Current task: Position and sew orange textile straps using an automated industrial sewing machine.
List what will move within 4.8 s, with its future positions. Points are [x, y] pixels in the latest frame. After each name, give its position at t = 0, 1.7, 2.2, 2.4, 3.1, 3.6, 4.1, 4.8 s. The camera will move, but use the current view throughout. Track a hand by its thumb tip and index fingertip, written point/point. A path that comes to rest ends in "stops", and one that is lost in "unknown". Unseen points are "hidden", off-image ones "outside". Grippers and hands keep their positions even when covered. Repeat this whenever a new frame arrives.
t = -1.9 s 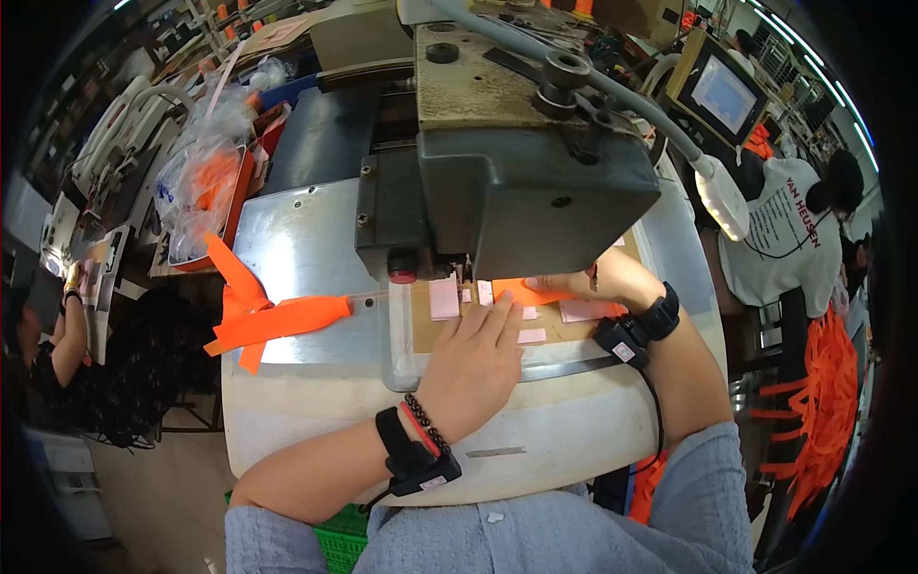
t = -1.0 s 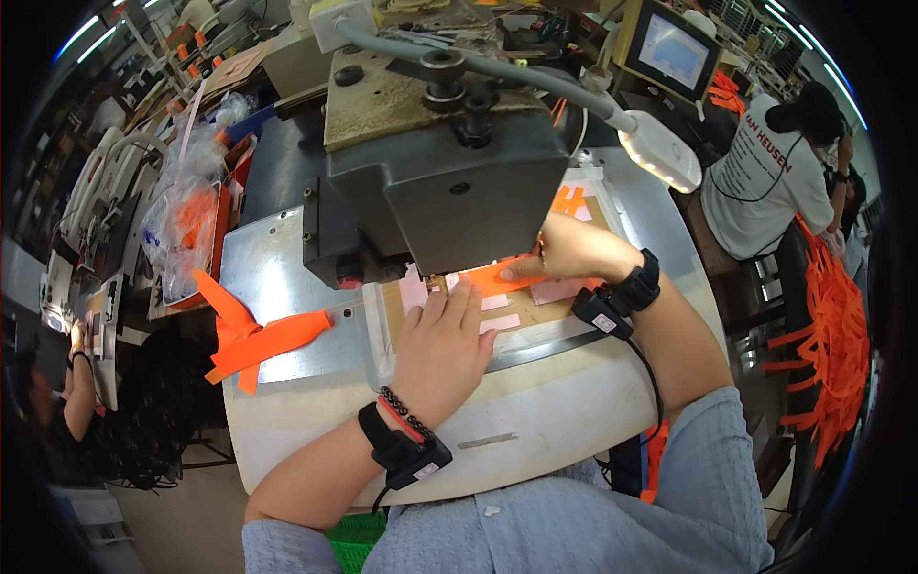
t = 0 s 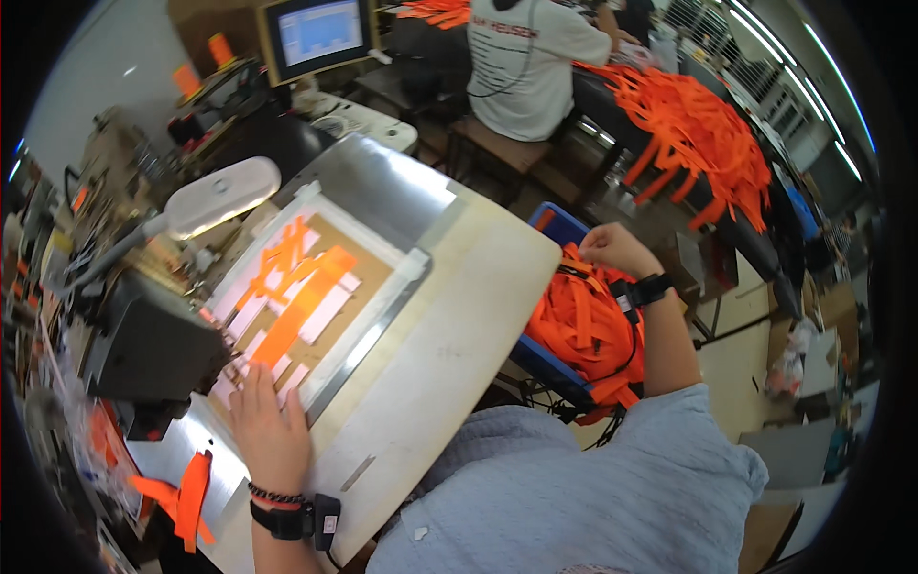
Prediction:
wide orange fabric strip: [301, 309] [302, 301] [299, 305] [296, 305] [291, 332] [286, 351] hidden hidden
long orange zipper with black slider: hidden [634, 237] [655, 196] [621, 170] [339, 290] [293, 328] [292, 337] [291, 341]
left hand: [290, 397]/[264, 368] [280, 397]/[258, 369] [285, 391]/[259, 366] [284, 392]/[262, 365] [308, 389]/[278, 368] [312, 394]/[280, 375] [310, 402]/[277, 377] [287, 408]/[264, 378]
right hand: [581, 255]/[585, 256] [641, 220]/[635, 218] [703, 110]/[690, 104] [676, 15]/[658, 11] [359, 260]/[367, 259] [297, 319]/[317, 308] [297, 319]/[316, 303] [298, 328]/[311, 317]

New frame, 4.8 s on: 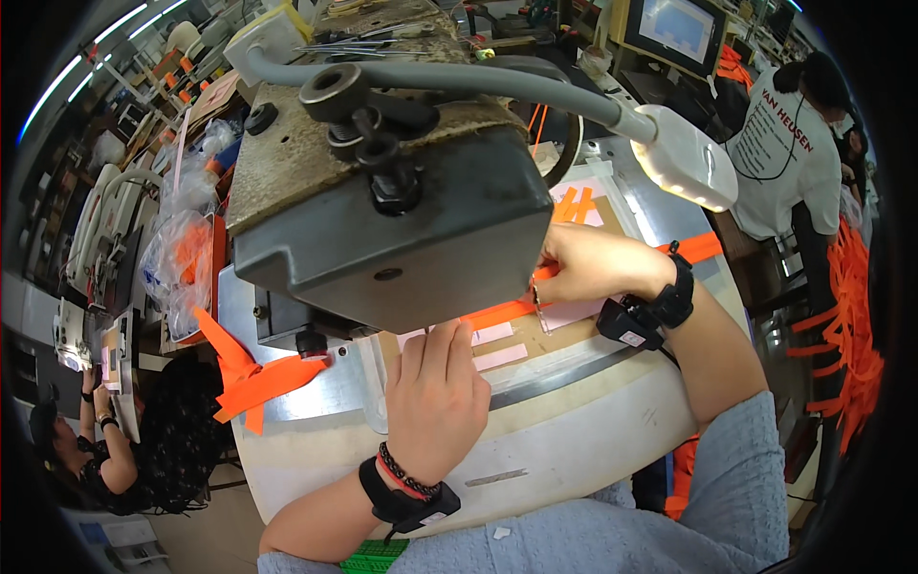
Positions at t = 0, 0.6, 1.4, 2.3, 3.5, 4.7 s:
long orange zipper with black slider: [516, 307] [534, 295] [600, 268] [522, 299] [679, 248] [675, 251]
small orange ribbon tab: hidden hidden hidden [493, 295] [478, 300] [475, 302]
left hand: [467, 371]/[466, 328] [489, 369]/[474, 320] [486, 365]/[471, 316] [491, 360]/[478, 319] [491, 368]/[475, 324] [494, 368]/[480, 323]
right hand: [528, 297]/[545, 293] [550, 293]/[567, 280] [691, 204]/[689, 192] [521, 296]/[542, 298] [491, 302]/[500, 290] [482, 302]/[488, 287]

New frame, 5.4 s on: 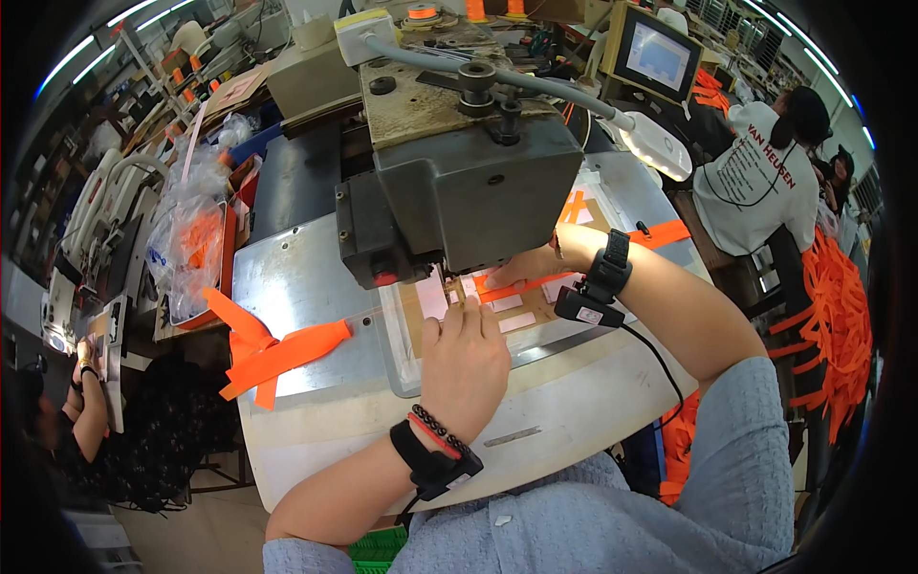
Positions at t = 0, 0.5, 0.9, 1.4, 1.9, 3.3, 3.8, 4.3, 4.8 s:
long orange zipper with black slider: [534, 283] [540, 281] [530, 282] [541, 277] [635, 236] [581, 251] [593, 256] [649, 238] [649, 234]
narrow orange fabric strip: hidden hidden hidden hidden hidden [730, 336] [655, 301] [500, 289] [494, 286]
left hand: [494, 341]/[481, 308] [499, 341]/[489, 300] [497, 344]/[487, 303] [488, 341]/[478, 297] [460, 337]/[459, 303] [452, 344]/[453, 296] [483, 337]/[480, 294] [487, 340]/[478, 313] [481, 344]/[478, 302]
right hand: [493, 287]/[499, 277] [492, 290]/[499, 277] [503, 285]/[518, 275] [505, 288]/[515, 275] [575, 284]/[580, 279] [728, 366]/[725, 364] [676, 311]/[669, 307] [514, 292]/[510, 273] [495, 277]/[503, 269]

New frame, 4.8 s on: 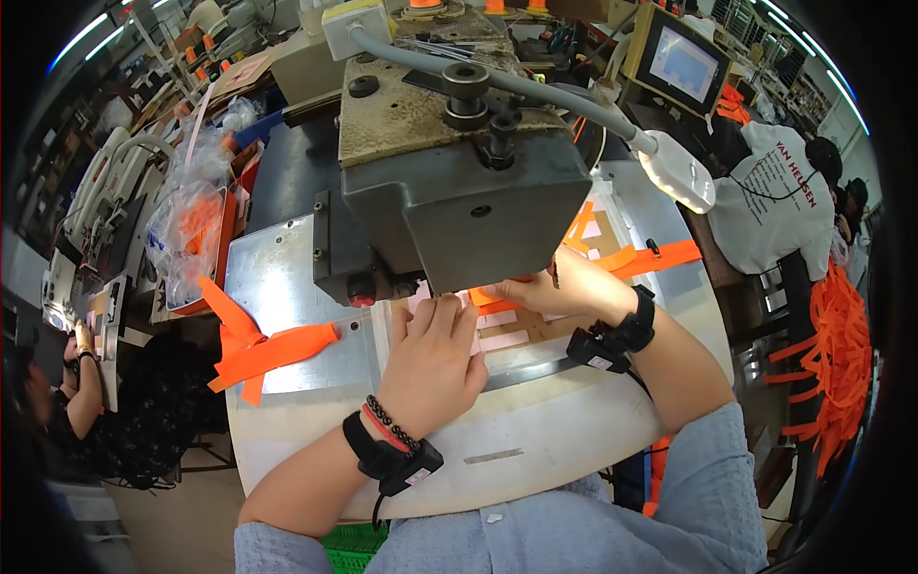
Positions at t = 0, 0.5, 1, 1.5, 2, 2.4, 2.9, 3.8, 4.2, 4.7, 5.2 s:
long orange zipper with black slider: [660, 257] [657, 256] [660, 256] [650, 258] [652, 262] [563, 286] [588, 263] [583, 254] stops
narrow orange fabric strip: [491, 297] [488, 300] [486, 299] [487, 298] [486, 297] [543, 280] [544, 265] [534, 262] [530, 260] [534, 261] [537, 263]
left hand: [473, 356]/[473, 313] [475, 361]/[475, 314] [469, 347]/[467, 317] [473, 353]/[475, 316] [462, 338]/[475, 313] [456, 330]/[473, 313] [431, 324]/[447, 307] stops
right hand: [493, 288]/[503, 278] [497, 296]/[506, 283] [496, 294]/[507, 285] [488, 296]/[502, 288] [490, 298]/[505, 293] [597, 266]/[607, 251] [744, 395]/[743, 398] [700, 391]/[698, 396] [670, 385]/[674, 385] [680, 370]/[685, 368] [681, 373]/[691, 366]

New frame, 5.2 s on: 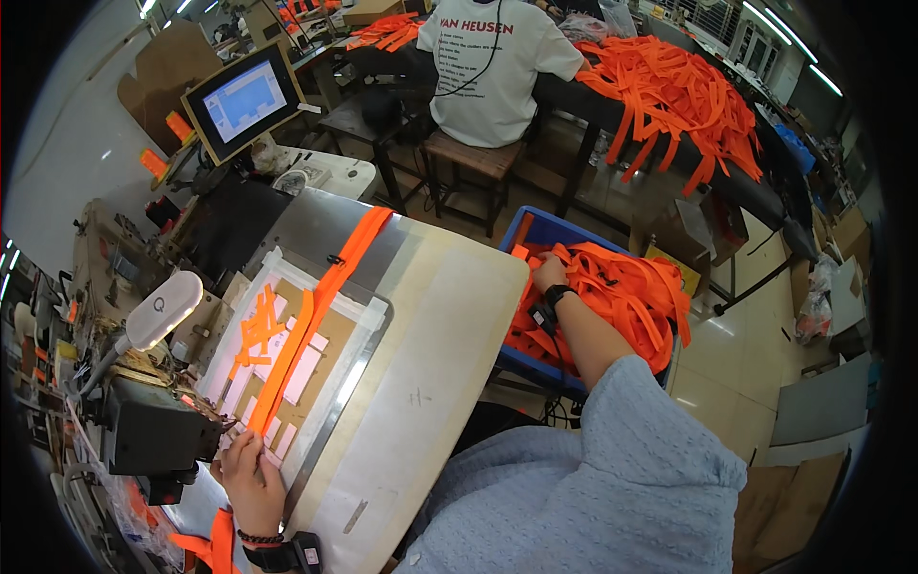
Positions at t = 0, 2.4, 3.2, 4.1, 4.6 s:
long orange zipper with black slider: [311, 316] hidden [315, 318] [303, 289] [290, 295]
orange fabric strip with black backing: hidden [532, 285] [537, 210] [276, 412] [279, 418]
right hand: [534, 268]/[539, 253] [533, 264]/[533, 260] [549, 162]/[540, 159] [260, 408]/[263, 394] [274, 402]/[260, 393]

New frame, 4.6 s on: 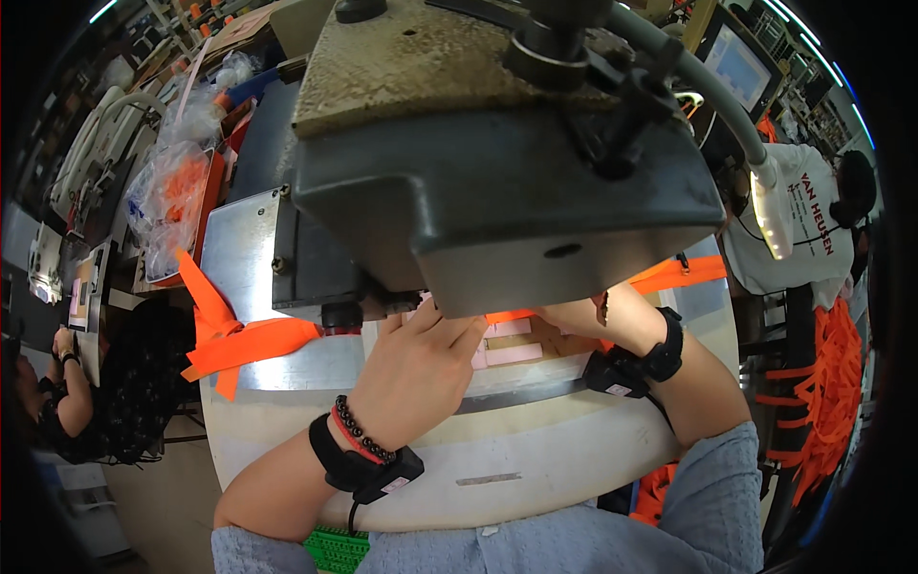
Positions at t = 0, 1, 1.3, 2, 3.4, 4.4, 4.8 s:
long orange zipper with black slider: [691, 271] [694, 273] [695, 273] [693, 279] [692, 278] [690, 271] [708, 296]
orange fabric strip with black backing: [514, 314] [511, 311] [506, 310] [498, 298] [501, 291] [504, 271] [503, 276]
left hand: [458, 352]/[471, 329] [457, 352]/[477, 315] [451, 357]/[476, 319] [459, 356]/[480, 315] [449, 339]/[477, 295] [457, 343]/[479, 301] [509, 382]/[519, 349]
right hand: [519, 292]/[514, 268] [502, 292]/[519, 278] [502, 288]/[514, 270] [525, 304]/[523, 290] [520, 286]/[515, 274] [548, 277]/[528, 247] [548, 306]/[533, 269]

